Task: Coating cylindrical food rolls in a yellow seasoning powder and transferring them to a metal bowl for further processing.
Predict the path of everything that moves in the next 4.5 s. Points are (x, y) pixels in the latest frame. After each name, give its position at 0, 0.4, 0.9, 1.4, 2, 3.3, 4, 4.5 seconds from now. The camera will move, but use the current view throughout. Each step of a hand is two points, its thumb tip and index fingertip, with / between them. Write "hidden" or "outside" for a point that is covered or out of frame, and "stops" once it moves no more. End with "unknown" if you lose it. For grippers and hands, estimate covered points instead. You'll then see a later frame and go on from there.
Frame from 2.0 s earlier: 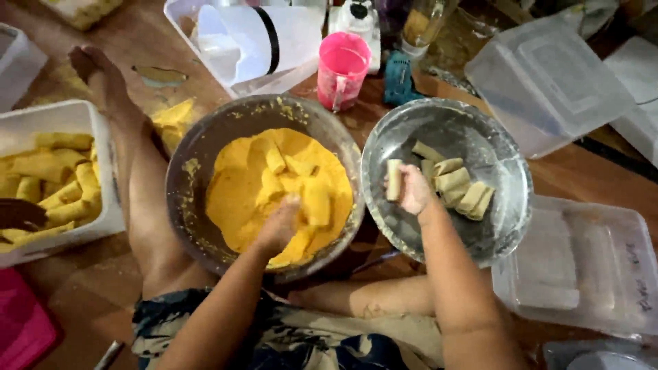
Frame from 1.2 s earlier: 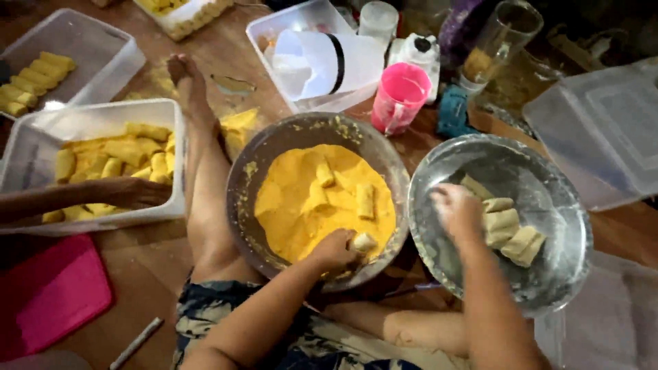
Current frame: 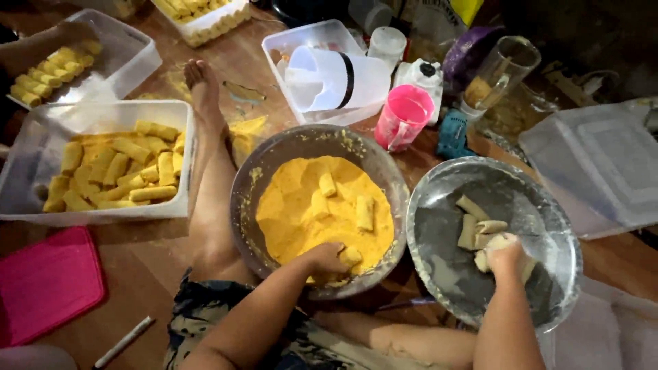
cylindrical food roll: (350, 257) (287, 190) stops
cylindrical food roll: (491, 253) (432, 265) (457, 235) (399, 227) (344, 240) (346, 192) stops
cylindrical food roll: (526, 268) (526, 268) (526, 268) (526, 268) (509, 260) (463, 230) (361, 251) (321, 234)
left hand: (348, 269)/(344, 254) (303, 206)/(279, 195) (361, 267)/(359, 249) (327, 248)/(323, 239) (351, 253)/(343, 231) (359, 265)/(351, 242) (360, 262)/(346, 236) (339, 234)/(326, 233)
right hand: (490, 248)/(504, 236) (444, 267)/(445, 264) (449, 226)/(453, 228) (404, 245)/(398, 214) (507, 260)/(521, 260) (470, 220)/(448, 214) (420, 239)/(416, 226) (500, 267)/(519, 247)

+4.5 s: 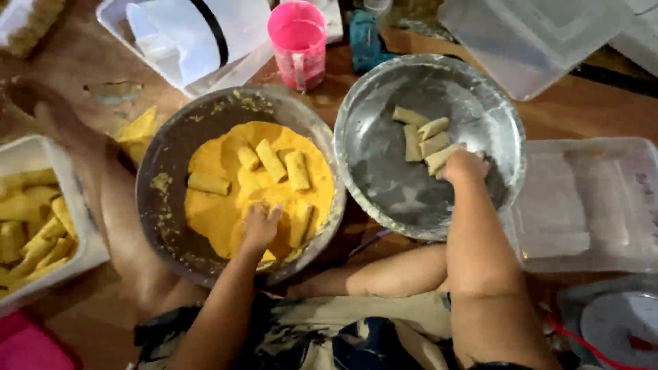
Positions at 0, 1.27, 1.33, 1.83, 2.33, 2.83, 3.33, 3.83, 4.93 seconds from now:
cylindrical food roll: (264, 214) (198, 203) (205, 207) (194, 197) stops
cylindrical food roll: (473, 162) (381, 203) (385, 201) (398, 160) (308, 222) (268, 211) (281, 234) (225, 196) (200, 202)
cylindrical food roll: (440, 157) (440, 157) (440, 157) (440, 157) (440, 157) (433, 168) (366, 167) (376, 162) (271, 215)
cylindrical food roll: (452, 191) (452, 191) (452, 191) (452, 191) (452, 191) (452, 191) (452, 191) (452, 191) (438, 198)
left hand: (277, 209)/(267, 211) (218, 199)/(188, 203) (238, 198)/(217, 197) (313, 235)/(295, 214) (284, 202)/(288, 224) (285, 210)/(271, 207) (295, 231)/(282, 216) (254, 195)/(234, 200) (286, 207)/(262, 201)
right hand: (447, 173)/(461, 145) (382, 191)/(381, 192) (381, 183)/(379, 188) (388, 147)/(389, 148) (319, 200)/(308, 182) (438, 171)/(440, 168) (384, 172)/(387, 166) (366, 157)/(359, 156) (431, 189)/(446, 191)

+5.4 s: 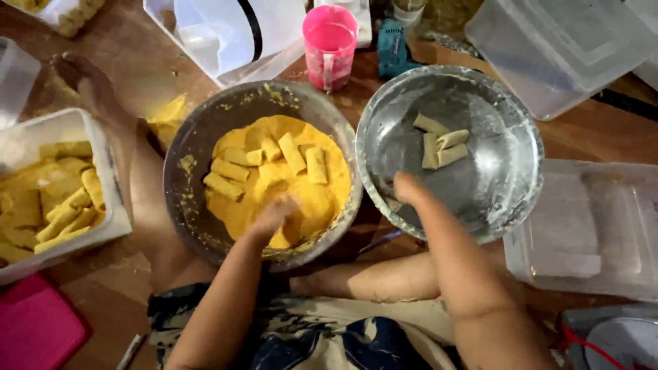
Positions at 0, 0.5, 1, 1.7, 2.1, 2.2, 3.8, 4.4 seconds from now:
cylindrical food roll: (285, 211) (309, 212) (279, 167) stops
cylindrical food roll: (393, 200) (422, 152) (337, 191) (278, 201) (286, 232) (285, 234) (224, 189) (224, 189)
cylindrical food roll: (451, 154) (451, 154) (451, 154) (454, 153) (446, 160) (440, 177) (321, 215) (307, 209)
left hand: (296, 201)/(295, 203) (316, 230)/(304, 207) (302, 223)/(306, 220) (294, 200)/(283, 200) (315, 232)/(297, 208) (310, 228)/(298, 210) (299, 200)/(303, 218) (307, 220)/(295, 202)
right hand: (394, 190)/(396, 188) (416, 136)/(409, 140) (343, 193)/(336, 172) (447, 163)/(451, 152) (448, 165)/(449, 159) (444, 176)/(446, 173) (336, 196)/(328, 187) (429, 151)/(436, 152)

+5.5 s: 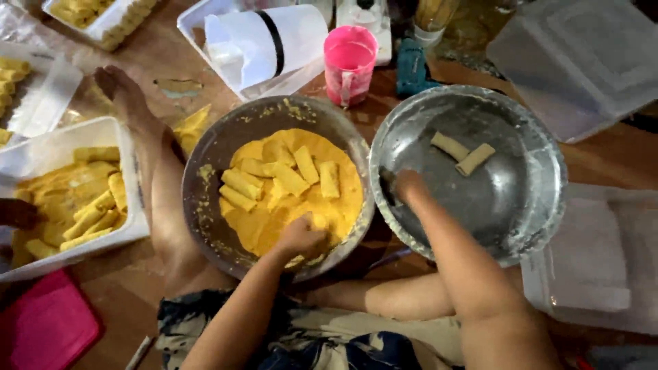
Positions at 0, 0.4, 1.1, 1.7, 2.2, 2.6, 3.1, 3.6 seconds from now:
cylindrical food roll: (318, 222) (259, 202) (240, 222) (240, 222) (240, 222) (240, 222) hidden hidden
cylindrical food roll: (389, 185) (399, 182) (334, 219) (290, 208) (304, 228) (299, 206) (272, 199) hidden
cylindrical food roll: (475, 158) (475, 158) (475, 158) (473, 159) (460, 182) (444, 202) (435, 213) (420, 199)
left hand: (328, 232)/(318, 227) (294, 205)/(268, 194) (306, 213)/(311, 226) (303, 205)/(297, 207) (322, 245)/(309, 233) (299, 212)/(291, 210) (303, 206)/(275, 189) (324, 244)/(317, 224)
right hand: (398, 187)/(402, 183) (400, 169)/(393, 167) (346, 220)/(332, 198) (471, 167)/(477, 152) (462, 195)/(465, 178) (445, 208)/(448, 191) (437, 212)/(437, 200) (417, 184)/(410, 182)

